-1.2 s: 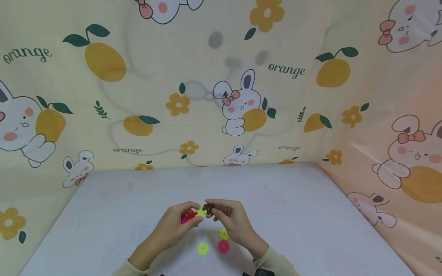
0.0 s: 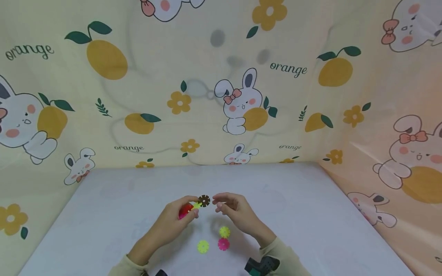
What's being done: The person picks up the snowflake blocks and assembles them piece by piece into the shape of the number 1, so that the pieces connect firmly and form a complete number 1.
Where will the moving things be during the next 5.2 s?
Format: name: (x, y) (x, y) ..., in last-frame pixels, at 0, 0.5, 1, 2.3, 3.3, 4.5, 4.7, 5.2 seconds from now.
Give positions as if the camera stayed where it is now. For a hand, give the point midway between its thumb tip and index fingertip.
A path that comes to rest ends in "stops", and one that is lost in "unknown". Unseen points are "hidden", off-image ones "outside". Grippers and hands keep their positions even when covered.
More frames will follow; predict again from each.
multicolored snowflake block chain: (188, 209) (186, 207) (184, 206) (186, 207) (185, 217) stops
brown snowflake block: (204, 201) (202, 200) (200, 198) (198, 197) (202, 210) stops
yellow snowflake block: (203, 246) (203, 246) (203, 246) (209, 221) (214, 204) (211, 205) stops
left hand: (204, 206) (203, 204) (200, 202) (199, 198) (207, 211) stops
right hand: (218, 201) (207, 227) (203, 246) (210, 224) (216, 201) (213, 204) stops

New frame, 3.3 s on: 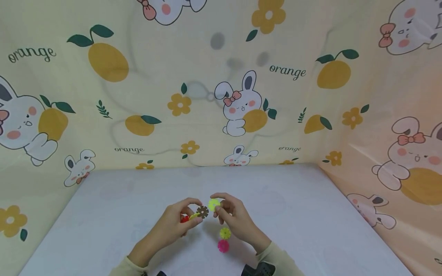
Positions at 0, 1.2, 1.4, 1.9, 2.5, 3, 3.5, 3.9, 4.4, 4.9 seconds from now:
yellow snowflake block: (214, 205) (211, 206) (211, 206) (211, 207) (210, 208) (210, 207) (210, 211) (210, 206) (207, 206) (202, 204)
right hand: (216, 202) (213, 205) (212, 206) (211, 207) (210, 206) (211, 207) (211, 210) (211, 207) (216, 200) (220, 205)

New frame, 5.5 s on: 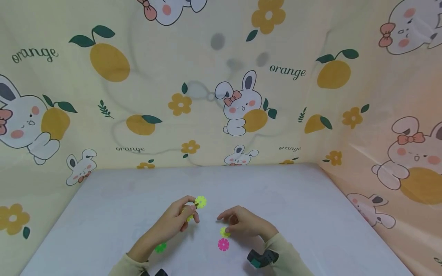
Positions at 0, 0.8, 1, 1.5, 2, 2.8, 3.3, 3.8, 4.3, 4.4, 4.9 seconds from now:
multicolored snowflake block chain: (189, 219) (188, 219) (188, 218) (188, 219) (190, 222) (187, 229) (171, 246) (171, 246) stops
brown snowflake block: (195, 205) (197, 206) (196, 205) (197, 207) (198, 210) (200, 216) (197, 212) (197, 212) hidden hidden hidden
yellow snowflake block: (200, 202) (202, 203) (201, 202) (202, 204) (204, 206) (205, 210) (205, 208) (206, 209) (203, 210) stops
yellow snowflake block: (225, 232) (225, 228) (223, 220) (221, 207) (217, 201) (214, 202) (214, 202) (214, 202) (211, 205) stops
left hand: (203, 205) (204, 202) (204, 201) (205, 202) (207, 204) (208, 207) (210, 210) stops
right hand: (225, 226) (229, 226) (227, 217) (224, 204) (220, 200) (218, 202) (218, 201) (218, 202) (215, 204) stops

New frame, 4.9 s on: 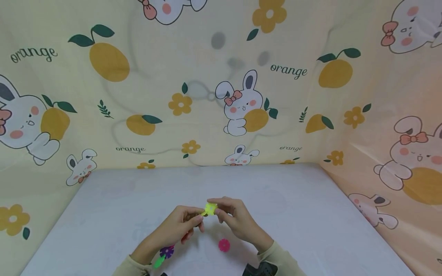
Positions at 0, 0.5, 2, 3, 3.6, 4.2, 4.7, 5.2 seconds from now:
multicolored snowflake block chain: (168, 250) (168, 250) (182, 230) (180, 230) (165, 247) (163, 249) (166, 251) (164, 253)
yellow snowflake block: (204, 213) (203, 215) (196, 207) (195, 206) (193, 206) (195, 213) stops
yellow snowflake block: (211, 209) (210, 210) (202, 200) (201, 199) (200, 202) (204, 209) stops
pink snowflake block: (224, 245) (224, 245) (224, 245) (223, 243) (219, 222) (217, 207) stops
left hand: (211, 213) (211, 215) (204, 201) (201, 196) (205, 201) (210, 210) (211, 210) (213, 213)
right hand: (214, 206) (214, 208) (220, 212) (226, 241) (223, 219) (221, 205) (220, 201) (218, 203)

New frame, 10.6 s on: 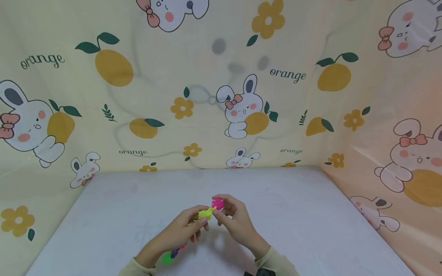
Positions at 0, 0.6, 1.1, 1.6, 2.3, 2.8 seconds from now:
multicolored snowflake block chain: (182, 247) (198, 232) (202, 233) (207, 237) (206, 240) (205, 243)
brown snowflake block: hidden (211, 214) (213, 216) (214, 218) (207, 222) (205, 225)
yellow snowflake block: (204, 215) (216, 208) (218, 208) (218, 211) (206, 215) (205, 217)
yellow snowflake block: (211, 210) (222, 203) (223, 203) (221, 204) (207, 208) (205, 211)
pink snowflake block: (218, 204) (229, 195) (229, 194) (225, 195) (207, 200) (205, 204)
left hand: (216, 214) (213, 216) (214, 224) (215, 230) (212, 237) (210, 238)
right hand: (216, 205) (227, 194) (229, 193) (227, 194) (217, 204) (213, 210)

